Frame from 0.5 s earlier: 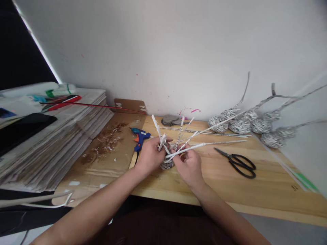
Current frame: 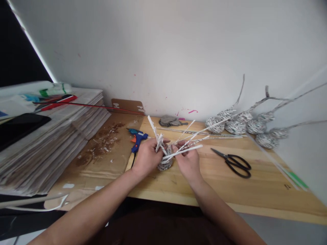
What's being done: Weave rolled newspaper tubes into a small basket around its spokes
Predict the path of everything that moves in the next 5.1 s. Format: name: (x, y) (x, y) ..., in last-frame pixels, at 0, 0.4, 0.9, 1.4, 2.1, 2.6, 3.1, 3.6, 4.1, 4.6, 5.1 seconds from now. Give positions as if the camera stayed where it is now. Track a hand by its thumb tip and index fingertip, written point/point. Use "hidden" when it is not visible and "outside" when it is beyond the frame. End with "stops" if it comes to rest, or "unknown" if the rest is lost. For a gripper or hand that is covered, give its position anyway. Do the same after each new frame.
left hand: (163, 147)/(168, 141) (164, 147)/(168, 140) (165, 149)/(169, 148) (164, 149)/(166, 147) (161, 151)/(167, 149) (161, 151)/(168, 150) (161, 151)/(168, 149) (161, 150)/(168, 147) (163, 150)/(170, 140) (159, 161)/(170, 140) (161, 150)/(164, 152)
right hand: (172, 145)/(178, 144) (171, 147)/(174, 146) (181, 142)/(182, 141) (180, 158)/(176, 160) (173, 159)/(171, 158) (171, 161)/(174, 147) (179, 155)/(175, 156) (176, 151)/(170, 147) (177, 151)/(168, 145) (177, 150)/(169, 144) (175, 152)/(166, 145)

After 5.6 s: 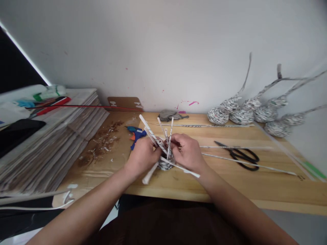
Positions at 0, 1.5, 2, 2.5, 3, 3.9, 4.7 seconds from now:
woven newspaper basket with spokes: (165, 160) (161, 155) (165, 157) (165, 155) (164, 156) (168, 153) (164, 153)
left hand: (159, 146)/(165, 147) (161, 143)/(160, 143) (162, 144)/(164, 143) (159, 144)/(165, 144) (156, 145)/(162, 142) (164, 139)/(160, 138) (156, 144)/(160, 143)
right hand: (173, 144)/(167, 145) (168, 140)/(164, 140) (173, 139)/(171, 142) (170, 142)/(168, 144) (165, 143)/(164, 144) (173, 136)/(176, 132) (167, 136)/(165, 135)

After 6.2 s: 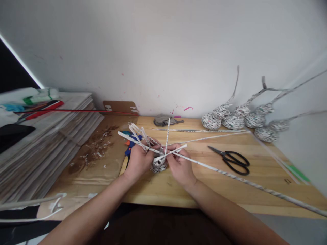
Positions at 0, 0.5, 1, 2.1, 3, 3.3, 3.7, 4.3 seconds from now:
right hand: (165, 151)/(165, 152) (170, 154)/(169, 154) (166, 149)/(164, 150) (167, 157)/(165, 158) (174, 147)/(178, 147) (174, 145)/(175, 141) (169, 156)/(168, 154) (165, 153)/(168, 149)

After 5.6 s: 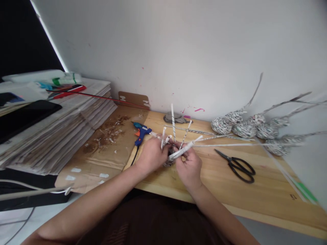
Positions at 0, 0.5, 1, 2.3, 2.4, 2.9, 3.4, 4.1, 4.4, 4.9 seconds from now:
woven newspaper basket with spokes: (171, 156) (167, 156) (167, 157) (169, 164) (169, 163) (167, 160) (167, 161) (167, 161) (167, 162) (172, 171)
left hand: (168, 145)/(172, 145) (162, 152)/(169, 147) (170, 146)/(172, 146) (170, 148)/(170, 145) (169, 148)/(170, 145) (165, 146)/(166, 144) (164, 146)/(164, 144) (170, 146)/(167, 142) (172, 148)/(168, 141) (170, 152)/(171, 154)
right hand: (174, 151)/(175, 144) (174, 150)/(174, 148) (173, 151)/(173, 147) (182, 162)/(175, 153) (183, 162)/(176, 154) (173, 146)/(175, 150) (169, 145)/(172, 150) (176, 148)/(172, 150) (175, 146)/(172, 147) (169, 146)/(166, 148)

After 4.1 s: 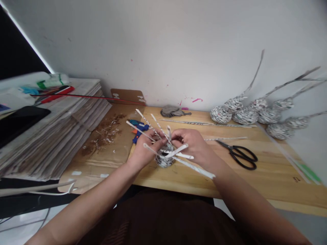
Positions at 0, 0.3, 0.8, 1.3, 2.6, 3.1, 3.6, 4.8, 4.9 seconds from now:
woven newspaper basket with spokes: (166, 157) (166, 157) (171, 166) (159, 156) (160, 159) (162, 159) (163, 159) stops
left hand: (168, 141)/(165, 137) (170, 143)/(166, 136) (169, 146)/(169, 148) (160, 142)/(160, 143) (163, 144)/(161, 147) (163, 142)/(160, 145) (162, 145)/(167, 142) (164, 147)/(166, 148) (166, 149)/(167, 150)
right hand: (174, 142)/(170, 145) (173, 141)/(170, 142) (166, 141)/(163, 144) (190, 144)/(182, 144) (165, 145)/(165, 145) (171, 141)/(169, 146) (170, 147)/(172, 155) (174, 147)/(174, 142) (173, 150)/(172, 142)

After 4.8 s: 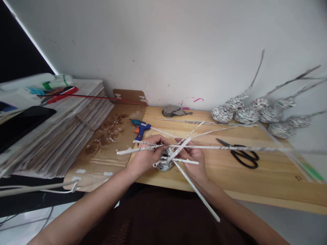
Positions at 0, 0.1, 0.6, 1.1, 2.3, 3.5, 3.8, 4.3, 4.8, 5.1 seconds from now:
woven newspaper basket with spokes: (165, 159) (166, 159) (166, 161) (166, 160) (165, 161) (164, 163) (162, 166) (161, 167) (160, 169) (160, 169)
left hand: (166, 146)/(168, 147) (167, 147)/(169, 148) (165, 148)/(168, 150) (162, 147)/(167, 147) (163, 147)/(166, 146) (160, 155)/(167, 149) (160, 158)/(166, 156) (158, 157)/(167, 156) (155, 158)/(166, 156) (158, 158)/(166, 155)
right hand: (176, 145)/(176, 141) (174, 148)/(173, 141) (176, 155)/(172, 150) (175, 155)/(172, 151) (175, 162)/(166, 150) (177, 162)/(165, 149) (175, 163)/(163, 152) (174, 166)/(164, 152) (174, 170)/(159, 159) (175, 170)/(158, 158)

